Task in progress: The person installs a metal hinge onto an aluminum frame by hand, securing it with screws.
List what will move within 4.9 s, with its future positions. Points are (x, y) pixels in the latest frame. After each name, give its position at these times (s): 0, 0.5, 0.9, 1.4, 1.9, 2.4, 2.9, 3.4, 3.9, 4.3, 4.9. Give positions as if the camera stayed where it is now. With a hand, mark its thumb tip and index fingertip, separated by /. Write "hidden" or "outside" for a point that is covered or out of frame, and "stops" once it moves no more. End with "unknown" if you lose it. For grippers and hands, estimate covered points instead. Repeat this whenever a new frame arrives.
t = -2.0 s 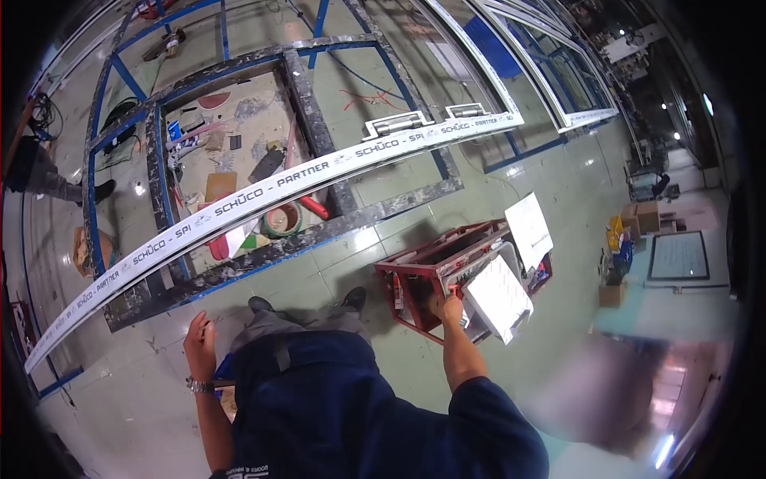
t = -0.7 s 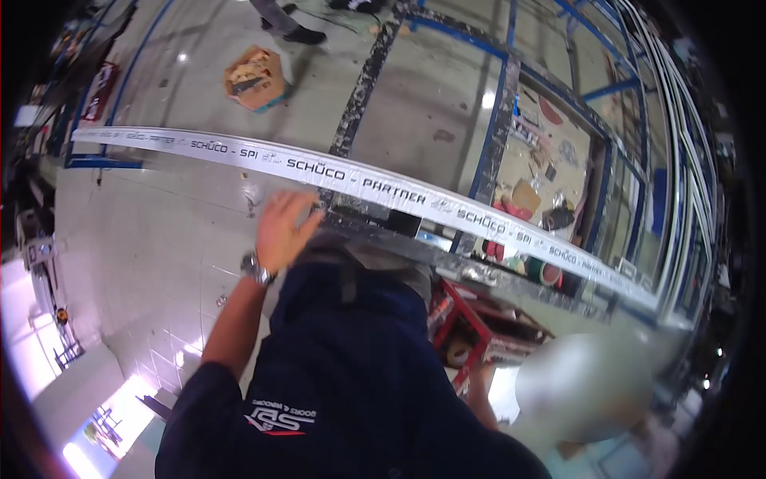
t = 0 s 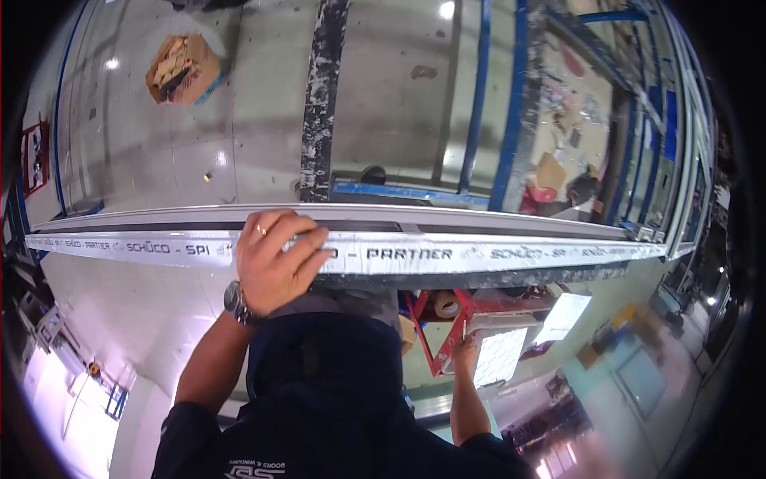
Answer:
red metal tool cart: (488, 326) (479, 343) (479, 303) (474, 300) (480, 300) (494, 302) stops
white printed cardboard box: (499, 356) (499, 356) (499, 356) (499, 356) (499, 356) (499, 356) (499, 356) (494, 354) (502, 367) (492, 354) (507, 386)
thin metal hex key: hidden hidden hidden hidden hidden hidden hidden (498, 380) (495, 380) (492, 380) (499, 406)
left hand: (324, 247)/(320, 234) (328, 253)/(321, 235) (334, 267)/(337, 243) (336, 274)/(342, 247) (343, 283)/(353, 258) (330, 268)/(339, 233) (500, 379)/(522, 371) (500, 405)/(513, 397) (496, 399)/(506, 390) (491, 390)/(499, 378) (508, 401)/(510, 398)
right hand: (458, 335)/(461, 341) (457, 340)/(474, 329) (461, 335)/(459, 335) (465, 335)/(460, 337) (463, 335)/(461, 335) (478, 370)/(483, 365) (500, 391)/(495, 391) (491, 382)/(487, 378) (499, 395)/(489, 391) (485, 379)/(480, 374) (497, 407)/(490, 404)

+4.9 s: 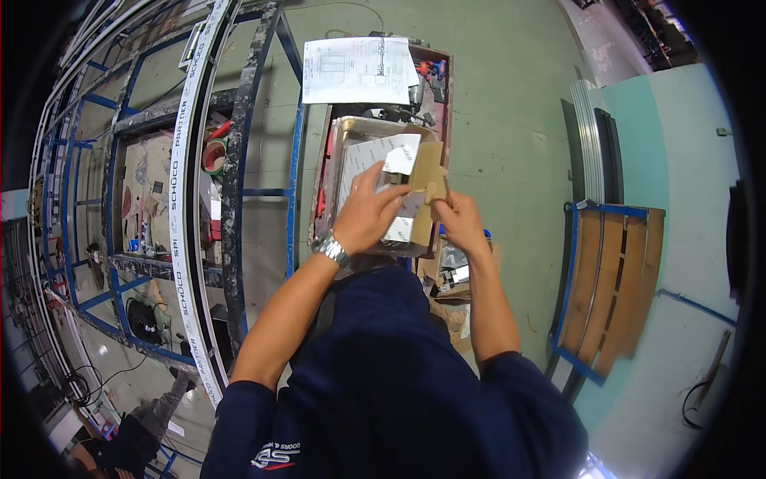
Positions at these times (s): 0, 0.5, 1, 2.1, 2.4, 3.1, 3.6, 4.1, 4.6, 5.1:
white printed cardboard box: (389, 192) (366, 186) (353, 183) (347, 178) (362, 181) (372, 187) (372, 188) (370, 186) stops
silver metal hinge: hidden (369, 159) (369, 159) (369, 159) (369, 159) (369, 159) (369, 159) (369, 159) (384, 152) (398, 146)
thin metal hex key: (446, 188) (405, 189) (395, 182) (390, 173) (407, 187) (416, 194) (416, 197) (411, 194) (409, 191) (411, 198)
left hand: (395, 203)/(400, 190) (349, 152)/(355, 127) (348, 137)/(341, 137) (345, 240)/(347, 230) (317, 199)/(321, 189) (367, 193)/(378, 175) (354, 246)/(364, 221) (363, 192)/(371, 177) (368, 155)/(361, 160) (361, 152)/(358, 151)
right hand: (437, 200)/(437, 208) (394, 198)/(402, 210) (380, 194)/(381, 211) (380, 189)/(389, 206) (395, 196)/(397, 211) (406, 202)/(408, 216) (403, 203)/(399, 216) (400, 203)/(411, 221) (402, 201)/(402, 212) (403, 209)/(406, 221)

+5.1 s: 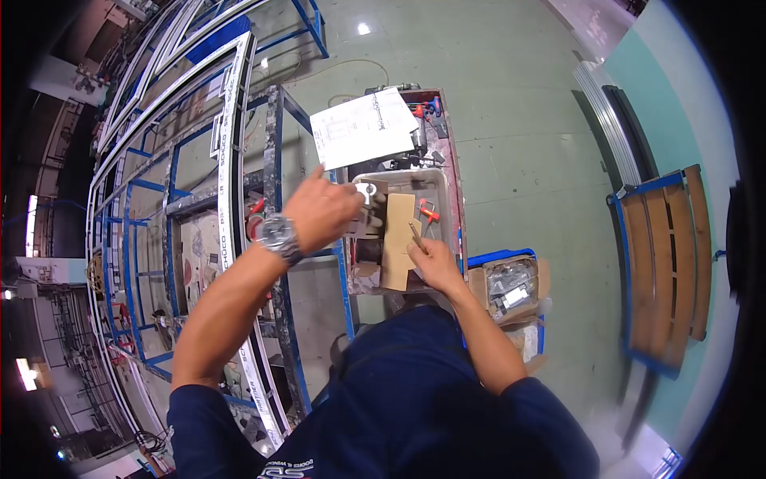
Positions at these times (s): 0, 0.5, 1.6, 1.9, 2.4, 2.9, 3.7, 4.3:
white printed cardboard box: (385, 237) (423, 231) (425, 216) (425, 216) (425, 216) hidden hidden hidden
silver metal hinge: (364, 199) (286, 261) (282, 313) (294, 300) (253, 390) (231, 446) (222, 444) (212, 424)
thin metal hex key: (416, 236) hidden hidden hidden hidden (220, 380) (202, 407) (193, 377)
left hand: (346, 210)/(345, 209) (271, 244)/(274, 224) (267, 269)/(277, 270) (257, 280)/(267, 270) (256, 374)/(264, 350) (238, 429)/(240, 413) (232, 430)/(234, 416) (230, 417)/(237, 398)
right hand: (410, 247)/(418, 257) (464, 220)/(466, 230) (310, 276)/(315, 288) (312, 267)/(315, 277) (255, 365)/(271, 343) (215, 379)/(224, 378) (208, 416)/(219, 407) (201, 391)/(207, 386)

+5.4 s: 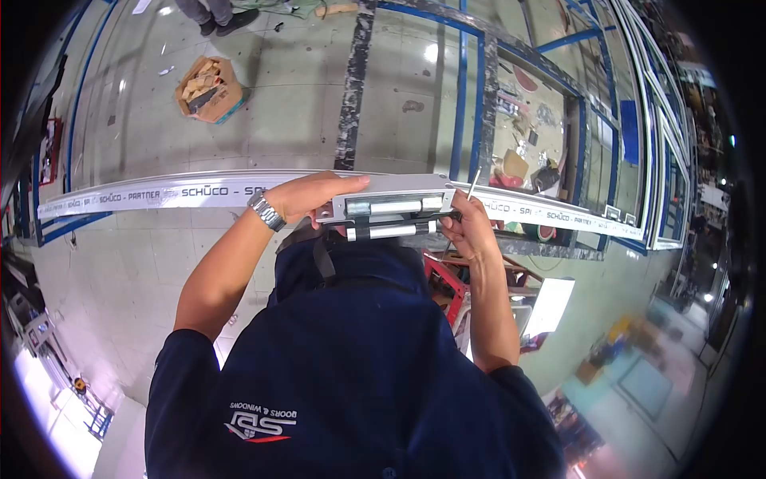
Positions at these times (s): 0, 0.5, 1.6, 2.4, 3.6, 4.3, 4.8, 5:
silver metal hinge: (387, 210) (454, 203) (464, 209) (379, 149) (370, 158) (365, 155) (356, 155) (354, 156)
thin metal hex key: (470, 192) (521, 201) hidden (434, 146) (427, 161) (397, 152) (374, 146) (372, 151)
left hand: (368, 174)/(361, 212) (434, 192)/(424, 194) (435, 218)/(428, 179) (352, 116)/(343, 130) (337, 164)/(337, 146) (336, 165)/(341, 147) (327, 171)/(338, 145) (328, 171)/(338, 144)
right hand: (448, 189)/(440, 192) (502, 201)/(491, 197) (508, 207)/(499, 203) (424, 148)/(421, 151) (420, 161)/(409, 164) (401, 173)/(398, 147) (389, 169)/(390, 147) (384, 171)/(387, 151)

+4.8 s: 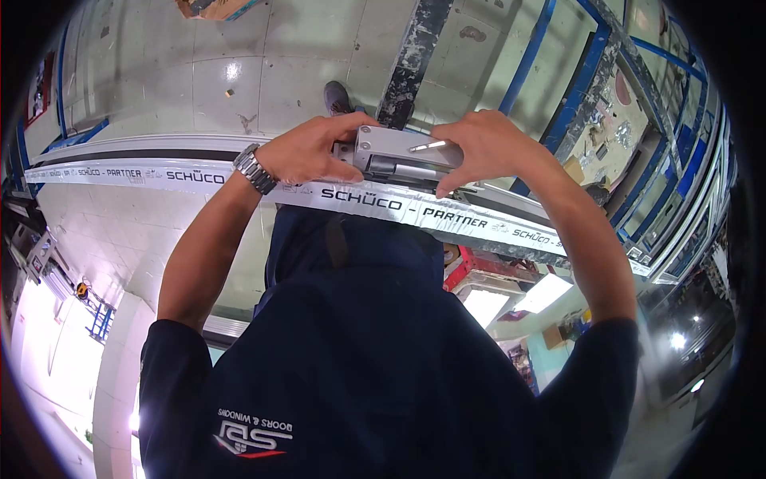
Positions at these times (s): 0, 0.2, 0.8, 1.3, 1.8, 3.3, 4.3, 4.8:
silver metal hinge: (405, 158) (401, 157) (404, 153) (403, 158) (403, 160) (398, 160) (447, 176) (469, 189)
thin metal hex key: (431, 146) (426, 151) (427, 147) (423, 160) (426, 160) (418, 159) (471, 171) (493, 184)
left hand: (360, 183)/(381, 134) (361, 179)/(381, 130) (366, 175)/(385, 122) (367, 181)/(386, 131) (359, 181)/(366, 156) (121, 179)/(139, 171) (149, 180)/(168, 155) (172, 187)/(191, 162)
right hand: (443, 194)/(451, 151) (436, 193)/(446, 153) (439, 185)/(445, 152) (438, 193)/(446, 162) (436, 195)/(448, 161) (437, 203)/(426, 167) (480, 212)/(488, 179) (500, 225)/(506, 193)

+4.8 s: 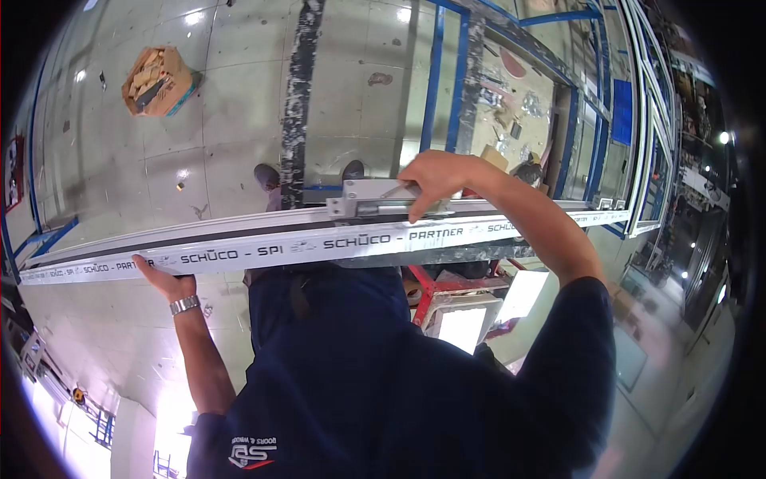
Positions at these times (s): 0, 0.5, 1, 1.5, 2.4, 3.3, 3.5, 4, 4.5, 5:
silver metal hinge: (377, 201) (382, 203) (378, 194) (377, 170) (377, 165) (374, 171) (379, 167) (398, 165) (396, 169) (391, 168)
thin metal hex key: (397, 189) (398, 188) (398, 185) hidden hidden (395, 161) (392, 161) (436, 153) (441, 169) (446, 176)
left hand: (134, 256)/(148, 237) (181, 256)/(193, 229) (221, 251)/(228, 223) (214, 232)/(224, 203) (222, 228)/(232, 209) (341, 178)/(327, 134) (372, 179)/(363, 150) (367, 177)/(360, 159) (370, 179)/(363, 158) (341, 187)/(335, 162)
right hand: (415, 222)/(415, 194) (418, 222)/(411, 196) (417, 214)/(415, 188) (415, 188)/(412, 166) (412, 180)/(400, 161) (414, 188)/(411, 163) (416, 188)/(411, 164) (442, 182)/(432, 160) (448, 193)/(440, 172) (443, 194)/(447, 181)

